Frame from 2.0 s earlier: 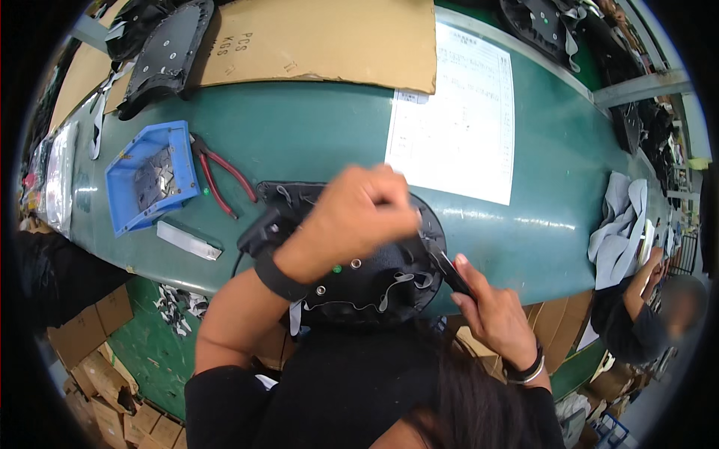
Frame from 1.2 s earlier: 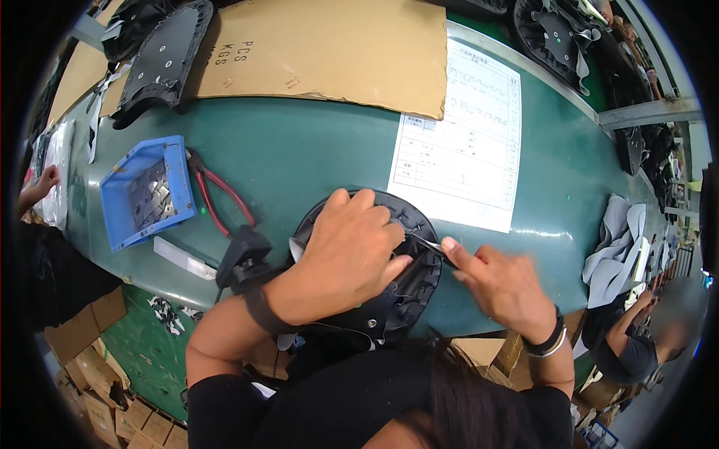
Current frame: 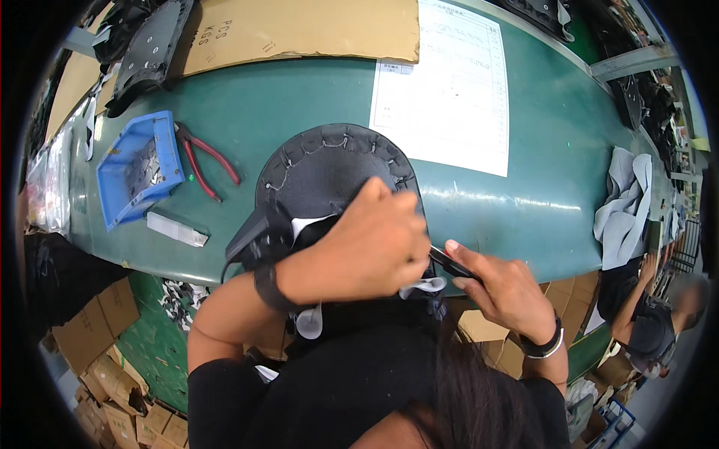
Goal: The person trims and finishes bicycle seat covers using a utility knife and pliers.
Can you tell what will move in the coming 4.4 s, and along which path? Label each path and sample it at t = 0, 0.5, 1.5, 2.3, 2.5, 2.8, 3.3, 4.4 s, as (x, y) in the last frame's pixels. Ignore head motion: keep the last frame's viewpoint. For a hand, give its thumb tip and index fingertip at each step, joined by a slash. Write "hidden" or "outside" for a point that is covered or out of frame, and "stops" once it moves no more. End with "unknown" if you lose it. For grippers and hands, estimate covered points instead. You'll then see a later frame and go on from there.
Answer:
red and black utility knife: (452, 265) (467, 248) (429, 241) (451, 235) (460, 240) (449, 263) (462, 263) (451, 250)
black padded seat: (337, 213) (331, 208) (338, 220) (323, 244) (320, 245) (327, 242) (320, 246) (327, 240)
left hand: (417, 263)/(395, 255) (432, 234)/(409, 231) (433, 171)/(405, 184) (388, 241)/(366, 237) (390, 238)/(356, 240) (394, 266)/(373, 269) (364, 265)/(323, 269) (400, 277)/(375, 254)
right hand: (462, 285)/(449, 241) (480, 272)/(471, 233) (438, 249)/(437, 216) (473, 252)/(444, 224) (483, 262)/(444, 234) (452, 289)/(452, 240) (482, 285)/(446, 254) (441, 273)/(459, 228)

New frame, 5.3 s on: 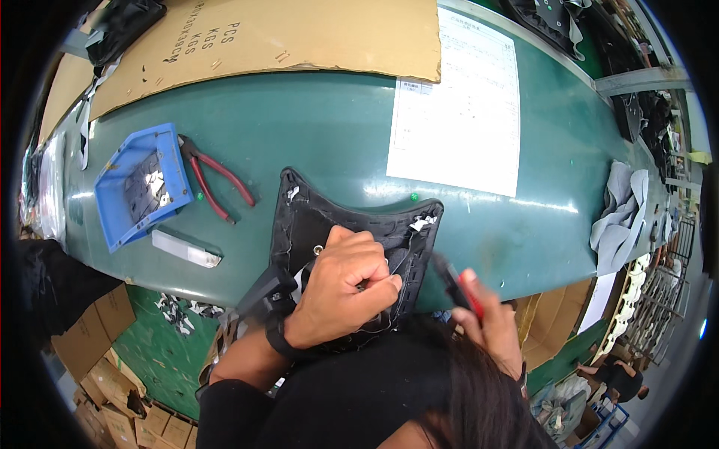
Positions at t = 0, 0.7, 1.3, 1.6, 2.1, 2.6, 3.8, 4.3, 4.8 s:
red and black utility knife: (458, 287) (471, 256) (566, 90) (549, 23) (518, 139) (510, 222) (480, 295) (465, 300) (476, 264)
black padded seat: (351, 260) (353, 266) (274, 12) (214, 4) stops
black padded seat: (546, 20) (546, 20) (546, 20) (537, 5) (512, 96) (405, 243) (393, 259) (402, 259) (365, 249)
black and grey fabric strip: (303, 281) (296, 315) hidden hidden hidden hidden hidden hidden hidden
left hand: (395, 278)/(361, 289) (271, 354)/(259, 354) (178, 67)/(217, 46) (260, 93)/(278, 90) (403, 152)/(394, 138) (377, 178)/(392, 163) (425, 260)/(436, 246) (444, 257)/(399, 259) (426, 258)/(409, 243)
right hand: (452, 314)/(468, 269) (449, 278)/(467, 235) (546, 99)/(555, 94) (535, 25)/(549, 20) (503, 140)/(502, 135) (504, 230)/(504, 213) (484, 315)/(482, 277) (471, 322)/(470, 278) (483, 287)/(479, 244)

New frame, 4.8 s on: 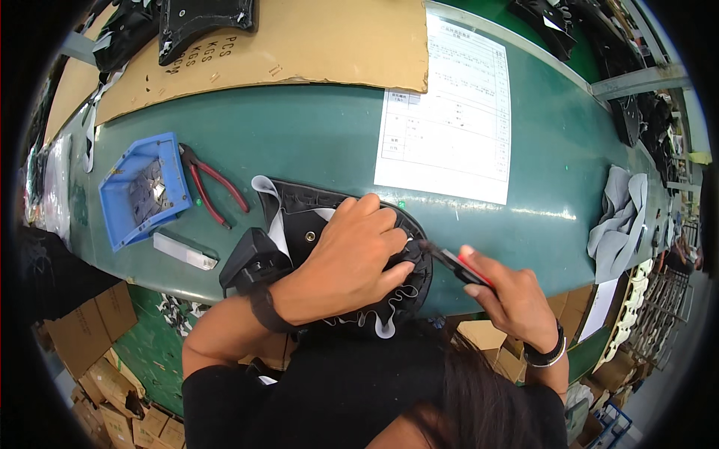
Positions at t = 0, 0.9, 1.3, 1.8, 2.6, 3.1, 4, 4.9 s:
red and black utility knife: (463, 268) (440, 252) (448, 240) (438, 251) (458, 317) (460, 262) (447, 232) (437, 276)
black padded seat: (348, 253) (332, 244) (345, 252) (345, 250) (356, 274) (328, 243) (331, 243) (320, 231)
left hand: (410, 262)/(393, 247) (412, 201)/(378, 211) (314, 226)/(286, 226) (403, 206)/(370, 211) (386, 247)/(385, 273) (417, 272)/(400, 260) (419, 211)/(394, 213) (399, 266)/(373, 263)
right hand: (471, 292)/(465, 249) (444, 278)/(447, 232) (459, 260)/(446, 217) (445, 279)/(438, 229) (461, 337)/(466, 298) (473, 284)/(460, 244) (441, 252)/(450, 209) (451, 301)/(438, 262)

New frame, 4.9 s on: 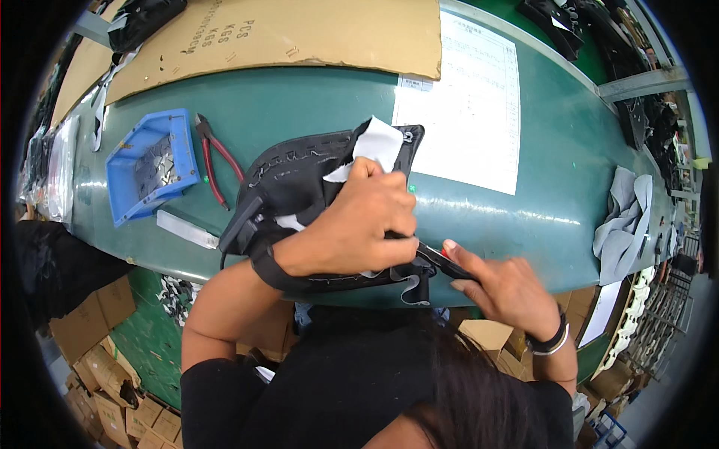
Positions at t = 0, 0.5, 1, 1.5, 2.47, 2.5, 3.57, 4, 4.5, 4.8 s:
red and black utility knife: (447, 264) (469, 236) (432, 281) (475, 60) (514, 238) (527, 238) (493, 287) (490, 274) (486, 266) (479, 307)
black padded seat: (331, 213) (347, 223) (348, 248) (327, 112) (163, 22) (163, 22) (163, 22) hidden hidden hidden
black padded seat: hidden hidden hidden outside (404, 256) (408, 260) (420, 256) (421, 260) (425, 252) (464, 235)
black and grey fabric strip: (371, 157) (346, 256) (206, 277) (248, 186) (248, 250) stops
left hand: (411, 249)/(384, 246) (338, 228)/(312, 227) (40, 216)/(50, 230) (197, 115)/(235, 98) (364, 206)/(347, 158) (368, 218)/(356, 167) (425, 257)/(440, 237) (455, 270)/(438, 255) (434, 277)/(406, 274) (433, 250)/(392, 262)
right hand: (460, 290)/(449, 250) (480, 258)/(478, 215) (429, 300)/(442, 255) (464, 74)/(469, 57) (491, 252)/(492, 224) (518, 243)/(520, 220) (506, 309)/(495, 271) (495, 292)/(492, 249) (490, 290)/(473, 250) (483, 334)/(485, 295)

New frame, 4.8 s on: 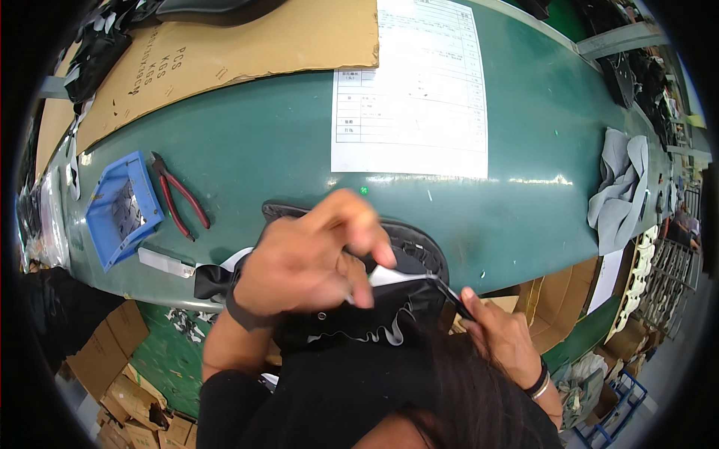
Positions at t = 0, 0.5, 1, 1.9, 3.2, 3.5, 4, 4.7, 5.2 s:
red and black utility knife: (458, 304) (461, 317) (431, 205) (429, 275) (450, 253) (443, 271) (423, 203) (420, 284) (425, 260)
black padded seat: (359, 281) (346, 312) (299, 296) (281, 280) (286, 236) (271, 221) (287, 238) (278, 250) (256, 226)
black and grey fabric strip: hidden hidden hidden hidden hidden hidden hidden (322, 213) (313, 232)
left hand: (365, 274)/(325, 289) (394, 258)/(350, 255) (304, 216)/(299, 216) (377, 218)/(344, 224) (395, 256)/(372, 251) (379, 240)/(346, 249) (378, 191)/(365, 181) (311, 103)/(310, 133) (356, 253)/(333, 243)
right hand: (466, 331)/(463, 292) (458, 336)/(465, 295) (446, 218)/(418, 184) (437, 290)/(431, 248) (459, 272)/(450, 231) (454, 298)/(445, 256) (434, 231)/(433, 186) (422, 298)/(406, 257) (437, 280)/(414, 244)

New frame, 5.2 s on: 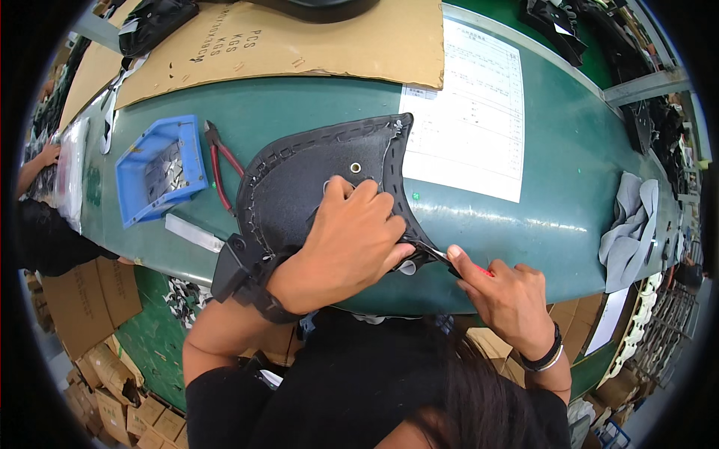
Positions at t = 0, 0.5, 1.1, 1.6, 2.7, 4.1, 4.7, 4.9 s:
red and black utility knife: (461, 267) (451, 282) (449, 229) (476, 229) (438, 216) (492, 309) (479, 324) (482, 266)
black padded seat: (326, 202) (337, 210) (389, 271) (379, 258) (165, 32) stops
black padded seat: (315, 8) (315, 8) (315, 8) (315, 8) (312, 124) (407, 265) (416, 262) (386, 244)
black and grey fabric strip: (365, 224) (367, 208) (339, 229) (298, 233) hidden hidden hidden hidden
left hand: (402, 250)/(383, 237) (364, 186)/(336, 200) (368, 111)/(369, 175) (316, 287)/(304, 273) (219, 220)/(219, 175) (421, 285)/(410, 283) (442, 219)/(412, 233) (443, 251)/(421, 244)
right hand: (468, 287)/(454, 250) (457, 307)/(450, 268) (459, 259)/(453, 211) (466, 248)/(476, 224) (427, 186)/(435, 173) (503, 330)/(488, 291) (480, 344)/(488, 306) (489, 288)/(487, 247)

